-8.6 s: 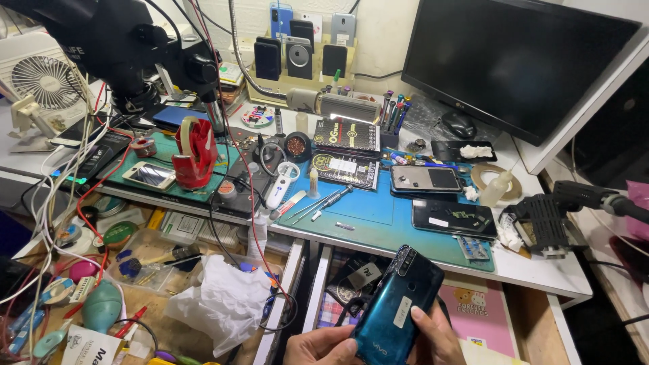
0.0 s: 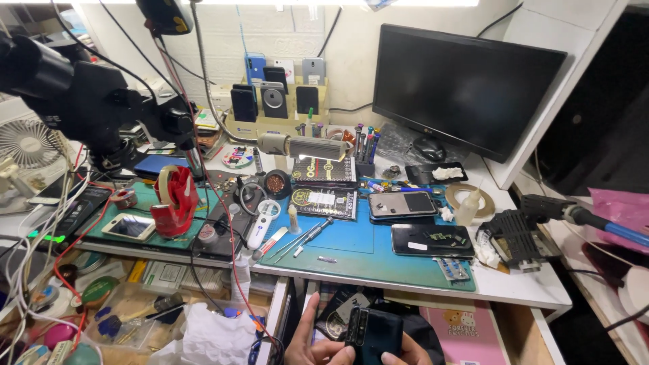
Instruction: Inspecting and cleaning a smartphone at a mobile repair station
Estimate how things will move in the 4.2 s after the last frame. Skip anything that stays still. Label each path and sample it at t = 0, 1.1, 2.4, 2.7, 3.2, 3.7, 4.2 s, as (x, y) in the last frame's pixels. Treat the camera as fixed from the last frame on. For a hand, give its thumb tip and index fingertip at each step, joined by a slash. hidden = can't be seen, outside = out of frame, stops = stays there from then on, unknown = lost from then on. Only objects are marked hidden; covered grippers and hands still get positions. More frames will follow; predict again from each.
dark teal smartphone with white sticker: (373, 347) (356, 329) (361, 333) (373, 344) (392, 360) (391, 356) (395, 353)
left hand: (354, 343)/(315, 295) (330, 316)/(299, 288) (340, 322)/(308, 279) (353, 332)/(316, 283) (378, 349)/(335, 289) (379, 354)/(330, 286) (383, 346)/(325, 282)
right hand: (384, 351)/(375, 328) outside/(370, 319) (372, 360)/(361, 346) (374, 364)/(363, 353) (387, 356)/(376, 348) (387, 354)/(381, 346) (390, 350)/(380, 343)

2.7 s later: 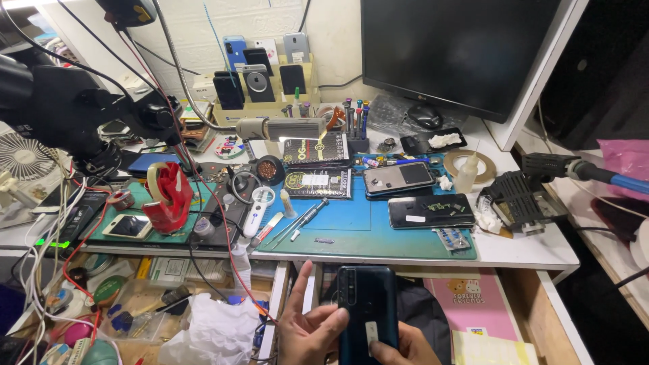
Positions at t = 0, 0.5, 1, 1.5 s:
dark teal smartphone with white sticker: (367, 320) (387, 335) (386, 332) (390, 328)
left hand: (344, 311)/(306, 265) (369, 326)/(325, 270) (370, 331)/(319, 267) (373, 323)/(314, 264)
right hand: (371, 341)/(360, 330) (382, 331)/(373, 324) (384, 329)/(379, 322) (386, 325)/(377, 319)

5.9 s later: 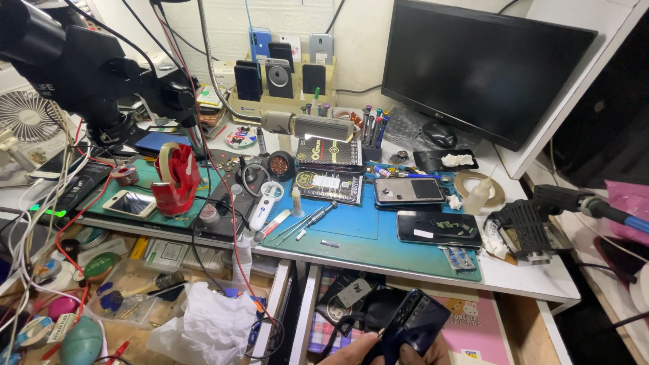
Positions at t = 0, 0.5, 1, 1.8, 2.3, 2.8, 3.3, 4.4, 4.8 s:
dark teal smartphone with white sticker: (409, 333) (409, 331) (404, 332) (396, 326) (390, 323) (389, 335) stops
small thin metallic phone part: (330, 243) (330, 243) (330, 243) (344, 237) (353, 233) (380, 292) (384, 297) (386, 298) hidden
right hand: (404, 343)/(414, 310) (402, 344)/(411, 309) (398, 339)/(412, 306) (391, 333)/(412, 307) (384, 331)/(395, 306) (379, 336)/(384, 308) stops

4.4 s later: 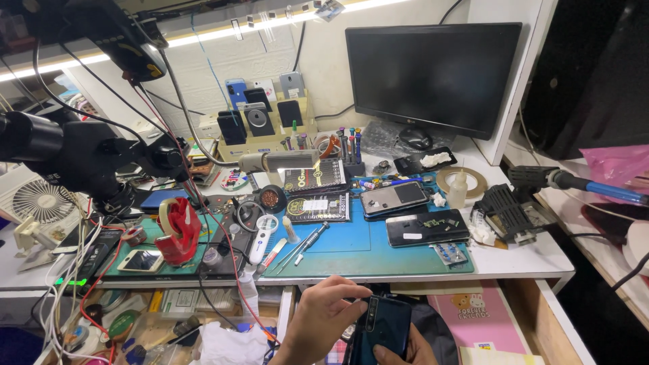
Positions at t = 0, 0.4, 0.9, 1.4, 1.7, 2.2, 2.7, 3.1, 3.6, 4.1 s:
left hand: (365, 304)/(371, 297) (366, 315)/(367, 285) (361, 308)/(371, 293) (362, 314)/(370, 298) (358, 303)/(368, 290) (366, 304)/(369, 308) (361, 302)/(365, 312) (360, 305)/(371, 292) (369, 343)/(370, 309) (371, 339)/(372, 313)
right hand: (376, 340)/(381, 313) (377, 340)/(381, 312) (378, 340)/(382, 312) (378, 343)/(381, 311) (376, 350)/(379, 311) (372, 356)/(377, 318) (370, 356)/(377, 318) (382, 347)/(378, 311) stops

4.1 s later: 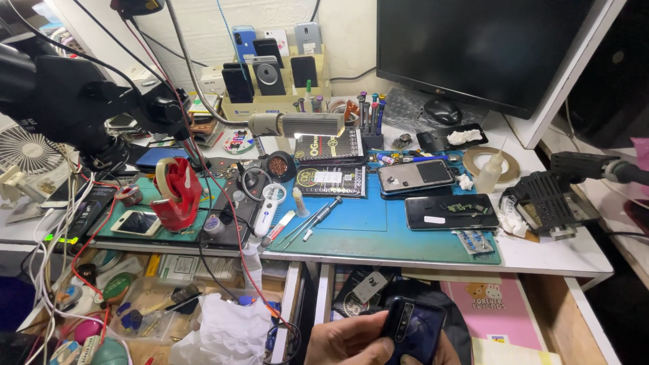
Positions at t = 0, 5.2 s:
dark teal smartphone with white sticker: (410, 336) (397, 327)
left hand: (393, 343)/(393, 311) (385, 326)/(392, 314)

